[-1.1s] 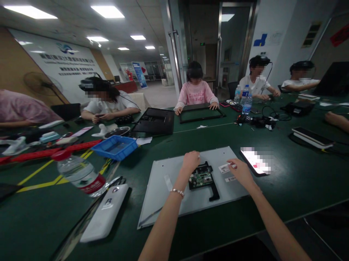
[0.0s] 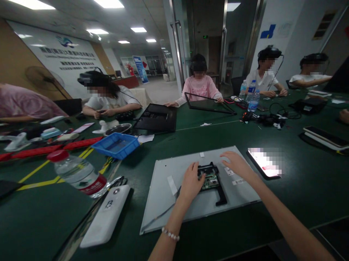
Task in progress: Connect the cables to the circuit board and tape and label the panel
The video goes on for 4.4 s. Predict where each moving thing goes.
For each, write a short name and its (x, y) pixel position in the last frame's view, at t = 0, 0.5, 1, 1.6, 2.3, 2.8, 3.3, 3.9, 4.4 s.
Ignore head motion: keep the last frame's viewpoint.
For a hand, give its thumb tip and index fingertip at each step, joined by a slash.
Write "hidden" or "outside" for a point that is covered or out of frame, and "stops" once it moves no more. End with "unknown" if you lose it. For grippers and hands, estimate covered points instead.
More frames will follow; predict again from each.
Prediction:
right hand: (224, 161)/(220, 157) (204, 155)/(202, 156) (216, 156)/(211, 154) (235, 168)/(232, 163) (234, 167)/(230, 165) (213, 158)/(210, 155) (207, 156)/(206, 156) (203, 161)/(203, 163) (202, 166)/(202, 169)

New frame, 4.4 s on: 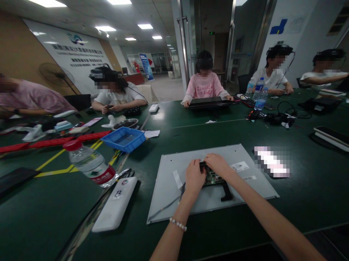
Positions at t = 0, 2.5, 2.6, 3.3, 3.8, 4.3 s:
gray flat cable: (168, 206) (168, 206) (168, 206) (168, 206) (177, 197) (177, 196)
left hand: (202, 168)/(202, 161) (203, 167)/(202, 159) (203, 167)/(201, 159) (203, 166)/(201, 158) (219, 174)/(226, 171) (223, 179)/(229, 172)
right hand: (206, 162)/(207, 164) (256, 182)/(245, 175) (246, 165)/(239, 160) (239, 165)/(236, 163) (228, 174)/(225, 167) (229, 172)/(227, 173)

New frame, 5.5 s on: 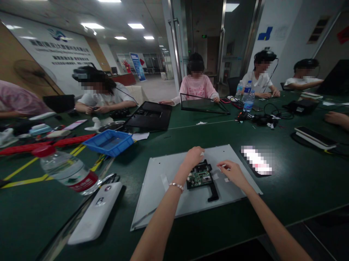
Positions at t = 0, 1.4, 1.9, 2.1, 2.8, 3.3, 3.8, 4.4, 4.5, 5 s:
small white tape square: (202, 154) hidden (194, 161) (193, 161) (193, 161) (194, 160) (195, 157) (197, 154) stops
white tape piece: (219, 173) (215, 177) (214, 177) (213, 177) (213, 177) (213, 177) (213, 174) (221, 172) stops
gray flat cable: (154, 211) (154, 211) (154, 211) (162, 204) (163, 202) (150, 217) stops
left hand: (203, 155)/(203, 154) (193, 163)/(193, 165) (194, 164)/(198, 162) (203, 173)/(211, 170) (209, 180)/(215, 179) (193, 163)/(196, 161) (193, 162)/(192, 165) (197, 155)/(196, 157) (197, 156)/(196, 157) (198, 182)/(195, 159)
right hand: (221, 167)/(217, 166) (218, 176)/(215, 176) (218, 175)/(215, 174) (217, 176)/(214, 175) (217, 177)/(213, 177) (218, 175)/(214, 174) (217, 176)/(214, 177) (227, 169)/(220, 170) (228, 169)/(220, 169) (222, 175)/(217, 169)

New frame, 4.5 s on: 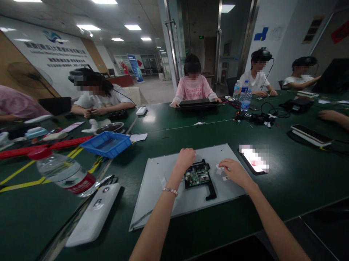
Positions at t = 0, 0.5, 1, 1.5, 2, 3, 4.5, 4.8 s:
small white tape square: (195, 154) (194, 154) (194, 154) (192, 153) hidden hidden (191, 161) (192, 161)
white tape piece: (219, 171) (219, 172) hidden hidden hidden (219, 171) (212, 176) (220, 170)
gray flat cable: (150, 212) (150, 212) (150, 212) (150, 212) (150, 212) (150, 212) (161, 202) (152, 210)
left hand: (195, 156)/(194, 157) (196, 181)/(193, 159) (192, 189)/(192, 161) (193, 190)/(190, 161) (192, 188)/(188, 158) (198, 186)/(196, 160) (207, 182)/(212, 174) (194, 163)/(196, 162)
right hand: (225, 168)/(218, 168) (220, 174)/(215, 168) (208, 161)/(204, 156) (195, 155)/(194, 156) (192, 162)/(192, 165) (224, 172)/(219, 168) (216, 174)/(212, 174) (223, 169)/(219, 168)

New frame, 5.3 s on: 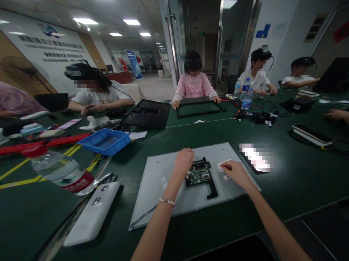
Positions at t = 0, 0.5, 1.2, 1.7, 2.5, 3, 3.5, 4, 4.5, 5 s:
white tape piece: (220, 169) (221, 168) (222, 169) (218, 171) (213, 175) (212, 174) (212, 172) stops
gray flat cable: (151, 210) (151, 210) (151, 210) (161, 201) (161, 201) (162, 201) (162, 200) (153, 209) stops
left hand: (192, 156)/(193, 157) (194, 156)/(193, 158) (200, 173)/(204, 168) (207, 183)/(209, 174) (207, 183)/(209, 175) (206, 184)/(212, 172) (206, 183)/(214, 175) (192, 157)/(193, 157) (192, 155)/(192, 157) (193, 159)/(193, 162)
right hand: (224, 168)/(220, 167) (224, 167)/(221, 165) (224, 169)/(221, 168) (215, 176)/(212, 177) (216, 174)/(214, 174) (214, 173)/(211, 172) (214, 174)/(210, 164) (217, 169)/(213, 163) (218, 169)/(213, 166) (218, 169)/(213, 167)

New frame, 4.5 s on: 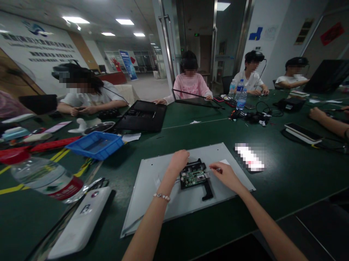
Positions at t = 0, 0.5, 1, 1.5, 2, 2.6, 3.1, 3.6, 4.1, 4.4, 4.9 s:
small white tape square: hidden hidden hidden hidden hidden (194, 151) (193, 153) (193, 153) (193, 153) (193, 153) (204, 152)
white tape piece: (208, 173) (208, 173) (208, 173) (206, 175) (219, 168) (218, 167) (218, 168) hidden hidden hidden hidden
left hand: (188, 157)/(187, 159) (188, 161)/(188, 164) (190, 163)/(191, 166) (192, 163)/(193, 166) (192, 159)/(193, 162) (193, 155)/(193, 156) (196, 180)/(194, 158) (194, 188)/(192, 162) stops
right hand: (213, 170)/(209, 167) (213, 171)/(209, 168) (212, 173)/(208, 170) (210, 176)/(208, 175) (223, 166)/(220, 165) (222, 167)/(219, 163) (222, 168)/(219, 165) (223, 169)/(219, 164) (213, 162)/(210, 158) (197, 156)/(194, 154) (208, 154)/(205, 155)

